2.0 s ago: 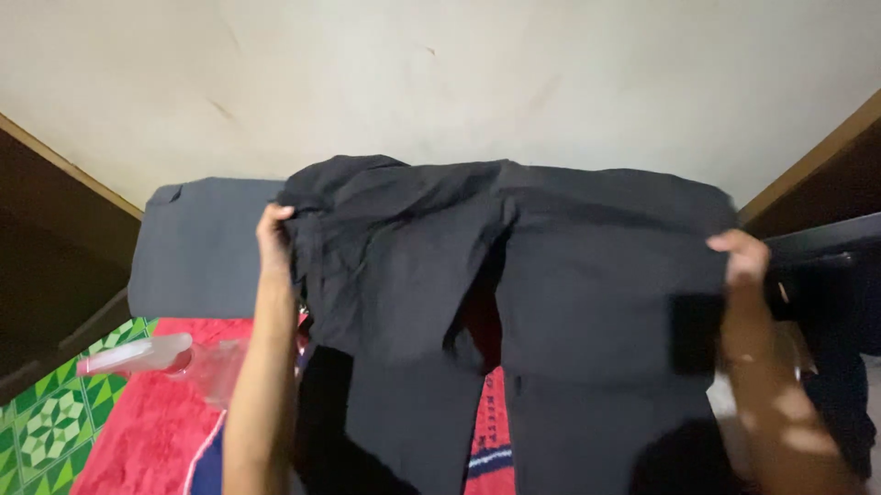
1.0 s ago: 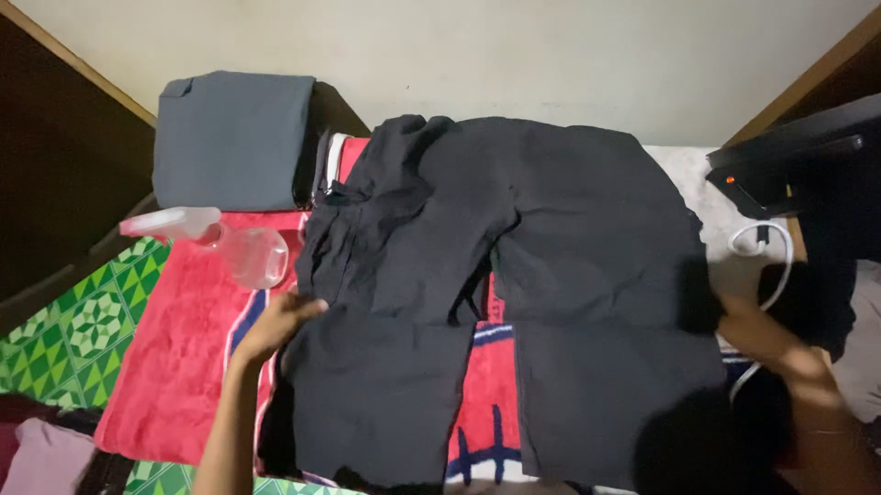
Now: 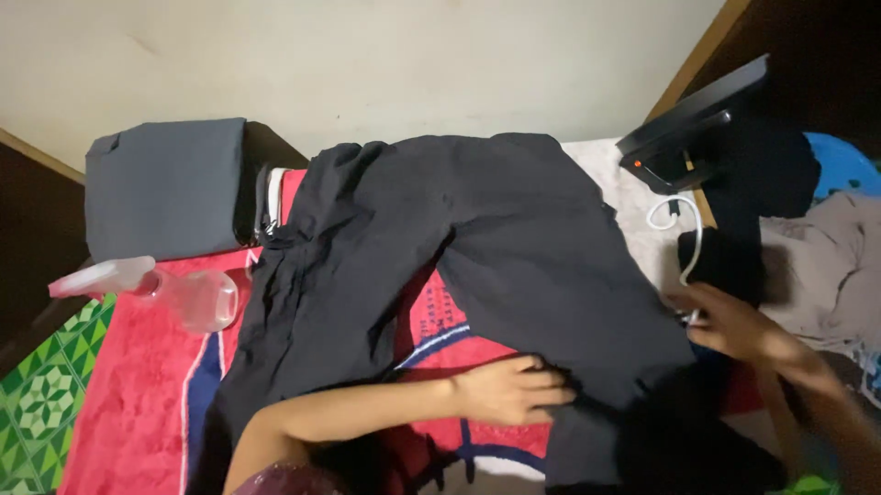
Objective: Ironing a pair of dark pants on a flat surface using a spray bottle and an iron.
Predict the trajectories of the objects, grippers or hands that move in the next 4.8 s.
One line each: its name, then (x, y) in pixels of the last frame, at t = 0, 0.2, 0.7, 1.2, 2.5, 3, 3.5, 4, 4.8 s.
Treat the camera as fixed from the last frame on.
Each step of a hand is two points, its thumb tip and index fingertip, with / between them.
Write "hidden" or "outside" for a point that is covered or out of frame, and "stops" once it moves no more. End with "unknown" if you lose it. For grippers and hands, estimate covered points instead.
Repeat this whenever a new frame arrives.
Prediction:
black pants: (461, 261) (463, 261) (464, 258) (457, 266) (446, 246) (446, 245) (445, 245) (444, 252) (444, 252)
left hand: (532, 415)/(543, 409) (533, 435)/(556, 431) (459, 356)/(487, 339) (364, 417)/(376, 401) (333, 171)/(300, 168) (298, 163)/(291, 160) (337, 180)/(326, 159) (460, 349)/(487, 329) (459, 400)/(503, 385)
right hand: (677, 333)/(669, 296) (654, 322)/(639, 296) (668, 431)/(680, 429) (472, 312)/(469, 307) (554, 117)/(553, 121) (553, 132)/(573, 129) (558, 139)/(579, 129) (602, 266)/(627, 243) (706, 140)/(711, 148)

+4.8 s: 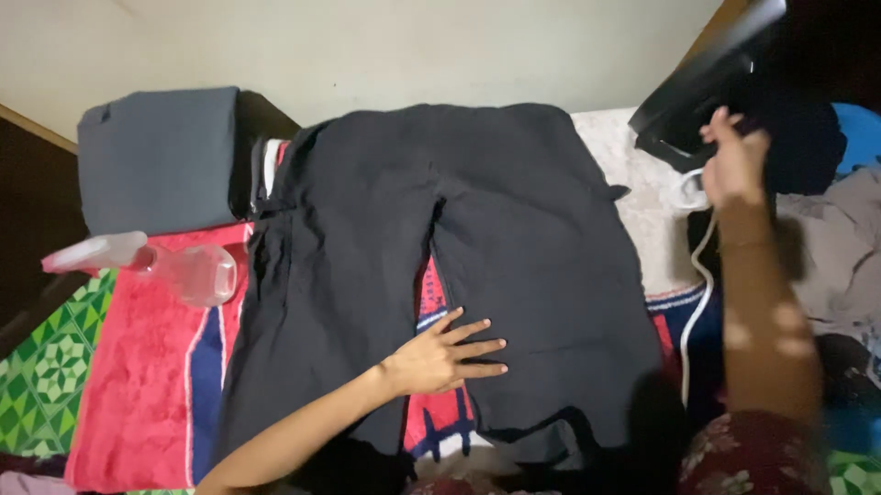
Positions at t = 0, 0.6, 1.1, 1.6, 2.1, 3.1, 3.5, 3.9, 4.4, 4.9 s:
black pants: (443, 241) (443, 241) (443, 241) (443, 241) (443, 241) (455, 228) (446, 213) (444, 193) (431, 207) (431, 228)
black electric iron: (702, 94) (579, 307) (491, 285) (515, 327) (512, 324) (517, 332) (506, 299) stops
left hand: (460, 388)/(504, 372) (472, 401)/(474, 392) (460, 402)/(473, 396) (446, 292)/(454, 282) (517, 294)/(505, 293) (523, 306)/(513, 302) (548, 236)/(536, 236) (589, 190)/(607, 179) (603, 179)/(608, 179) (472, 145)/(473, 139)
right hand: (715, 115)/(720, 123) (584, 284)/(602, 301) (479, 254)/(490, 262) (515, 282)/(508, 284) (615, 213)/(615, 192) (619, 208)/(624, 203) (625, 222)/(629, 221) (627, 221)/(627, 196) (624, 222)/(640, 219) (618, 236)/(605, 233)

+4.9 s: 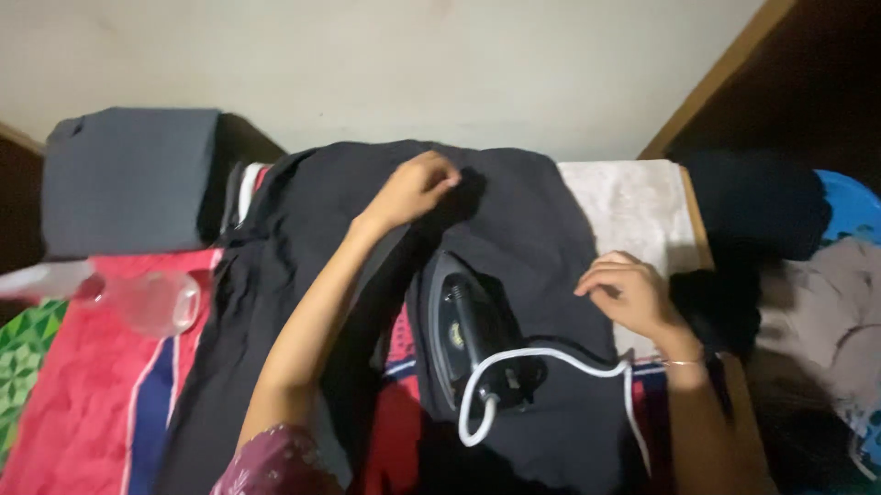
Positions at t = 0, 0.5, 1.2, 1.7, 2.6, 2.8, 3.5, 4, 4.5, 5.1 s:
black electric iron: (471, 341) (474, 329) (442, 285) (521, 396) (533, 379) (534, 378) (493, 257) (495, 274) (480, 298) (446, 343)
clear spray bottle with pink nozzle: (127, 297) (127, 297) (127, 297) (127, 297) (127, 297) (127, 297) (127, 297) (127, 297) (125, 275) (447, 271)
left hand: (456, 186)/(457, 180) (403, 259)/(388, 246) (377, 253)/(369, 242) (376, 252)/(385, 244) (438, 289)/(421, 263) (451, 303)/(429, 260) (446, 298)/(424, 253) (181, 318)/(163, 337) (149, 264)/(116, 260) (443, 311)/(422, 272)
right hand: (597, 293)/(583, 288) (457, 313)/(456, 327) (431, 254)/(428, 269) (509, 366)/(505, 375) (527, 347)/(527, 358) (534, 345)/(531, 357) (486, 209)/(482, 222) (495, 225)/(486, 239) (480, 254)/(471, 265) (408, 283)/(413, 215)

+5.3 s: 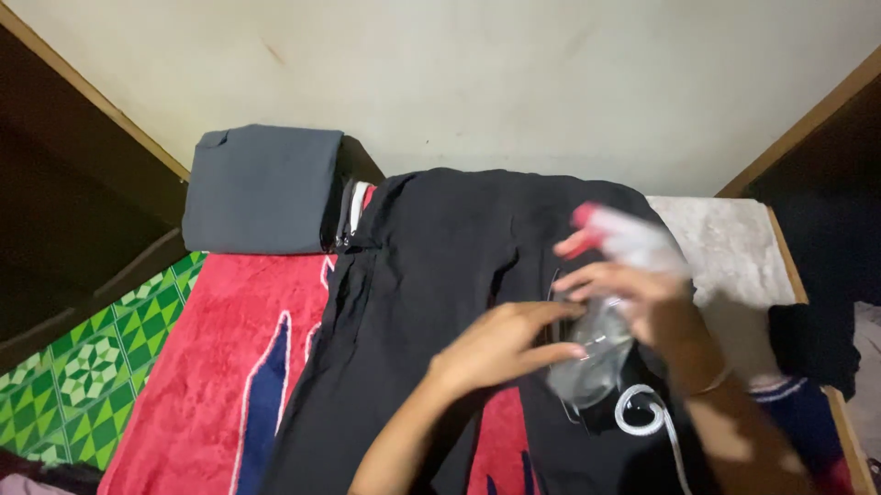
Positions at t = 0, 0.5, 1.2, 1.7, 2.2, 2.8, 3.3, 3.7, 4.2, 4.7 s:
clear spray bottle with pink nozzle: (613, 309) (700, 282) (690, 291) (689, 289) (714, 303) (721, 311) (565, 320) (597, 272) (558, 241) (347, 247)
left hand: (572, 344)/(552, 306) (336, 290)/(312, 297) (333, 283)/(327, 287) (332, 282)/(334, 289) (331, 282)/(332, 291) (329, 280)/(330, 289) (322, 285)/(323, 290) (321, 283)/(323, 290) (410, 296)/(388, 267) (368, 249)/(353, 237)
right hand: (606, 280)/(585, 245) (664, 240)/(657, 224) (650, 265)/(627, 224) (639, 265)/(610, 227) (659, 276)/(639, 244) (668, 306)/(637, 272) (519, 352)/(488, 337) (546, 274)/(536, 256) (515, 215)/(549, 166) (521, 278)/(537, 218)

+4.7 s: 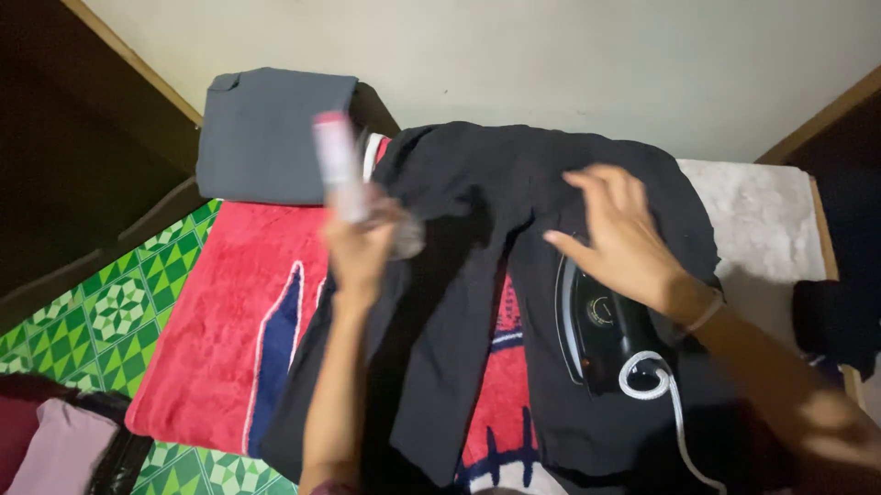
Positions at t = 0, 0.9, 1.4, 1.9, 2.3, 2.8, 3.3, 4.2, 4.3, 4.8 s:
black electric iron: (606, 319) (606, 207) (579, 375) (569, 263) (627, 309) (624, 214) (597, 349) (778, 246) (830, 229) (819, 201)
clear spray bottle with pink nozzle: (369, 203) (251, 245) stops
left hand: (389, 207)/(374, 194) (209, 256)/(160, 270) (507, 282)/(500, 252) (483, 257)/(472, 254) (465, 255)/(459, 257) (473, 262)/(470, 259) (505, 299)/(521, 283) (502, 306)/(508, 294) (504, 301)/(509, 290) (503, 297)/(498, 285)
right hand: (549, 242)/(572, 179) (614, 159)/(599, 175) (583, 344)/(565, 349) (576, 229)/(572, 239) (642, 272)/(631, 277) (637, 156)/(624, 169) (605, 308)/(582, 313) (805, 220)/(807, 206) (814, 232)/(831, 217) (789, 249)/(814, 243)

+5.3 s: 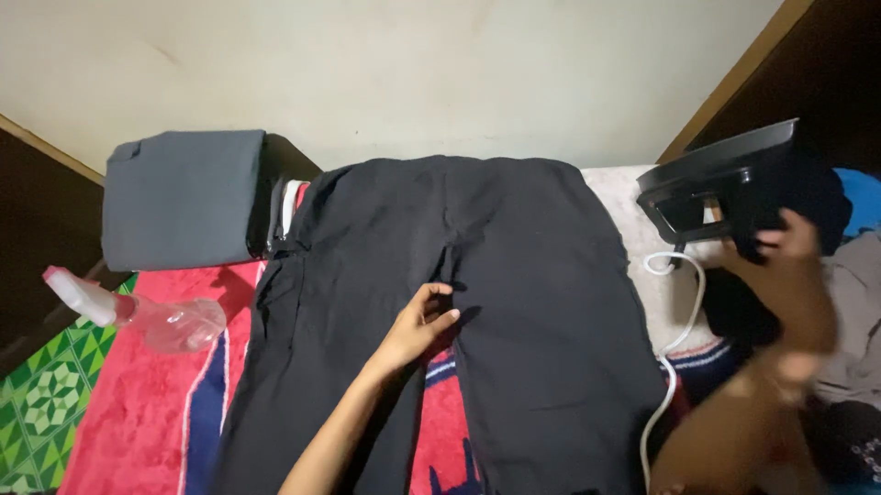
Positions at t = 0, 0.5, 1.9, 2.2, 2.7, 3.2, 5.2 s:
black pants: (457, 282) (457, 282) (407, 255) (423, 257) (447, 298) (426, 289) (426, 289)
left hand: (453, 311)/(446, 295) (336, 281)/(322, 281) (265, 241)/(274, 216) (279, 321)/(265, 297) (249, 406)/(243, 377) (377, 238)/(358, 228) (412, 356)/(413, 332)
right hand: (722, 245)/(770, 210) (596, 256)/(610, 241) (613, 207)/(596, 165) (633, 295)/(615, 253) (717, 420)/(713, 388) (639, 274)/(643, 286) unknown

